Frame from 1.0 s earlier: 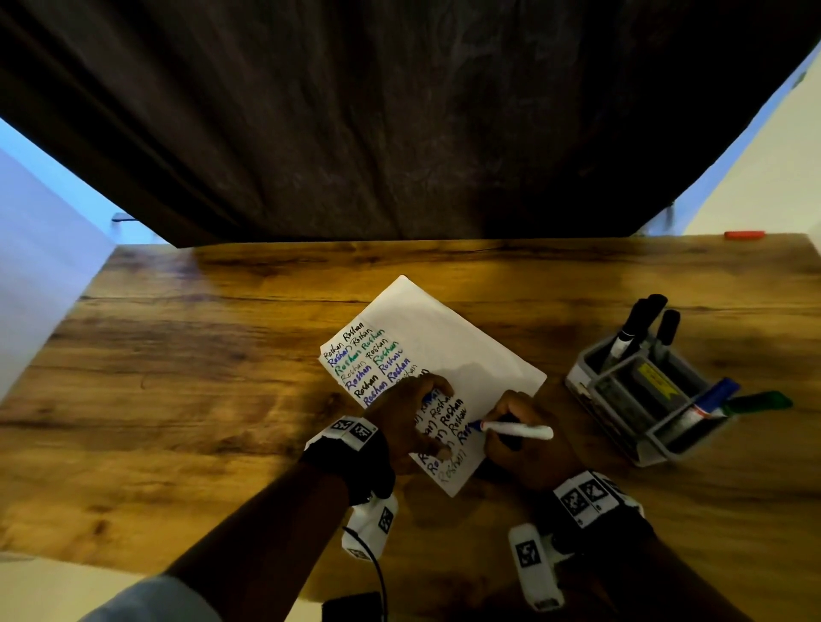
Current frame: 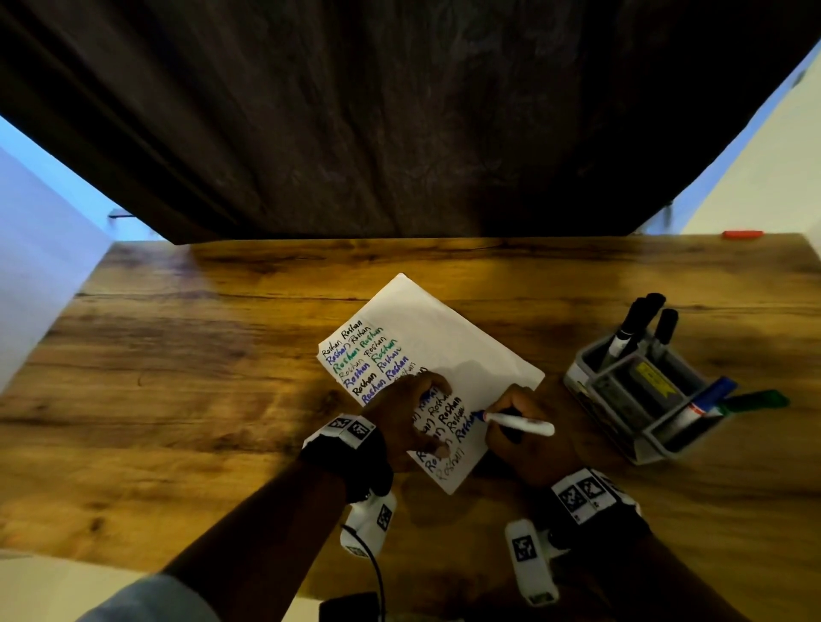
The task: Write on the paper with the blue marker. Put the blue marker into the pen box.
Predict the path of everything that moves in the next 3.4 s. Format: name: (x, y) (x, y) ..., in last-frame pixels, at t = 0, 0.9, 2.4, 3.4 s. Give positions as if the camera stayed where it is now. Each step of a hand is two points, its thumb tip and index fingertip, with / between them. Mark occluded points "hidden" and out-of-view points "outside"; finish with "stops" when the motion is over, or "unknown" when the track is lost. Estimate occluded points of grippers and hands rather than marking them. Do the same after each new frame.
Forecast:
blue marker with white barrel: (518, 423) (521, 386) (428, 365) (747, 322)
blue marker cap: (427, 396) (419, 381) (382, 359) (780, 288)
left hand: (444, 449)/(444, 389) (442, 409)/(438, 378) (408, 358)/(407, 354) (577, 361)/(577, 336)
right hand: (485, 416)/(492, 422) (494, 392)/(497, 378) (456, 369)/(480, 335) (748, 322)/(758, 327)

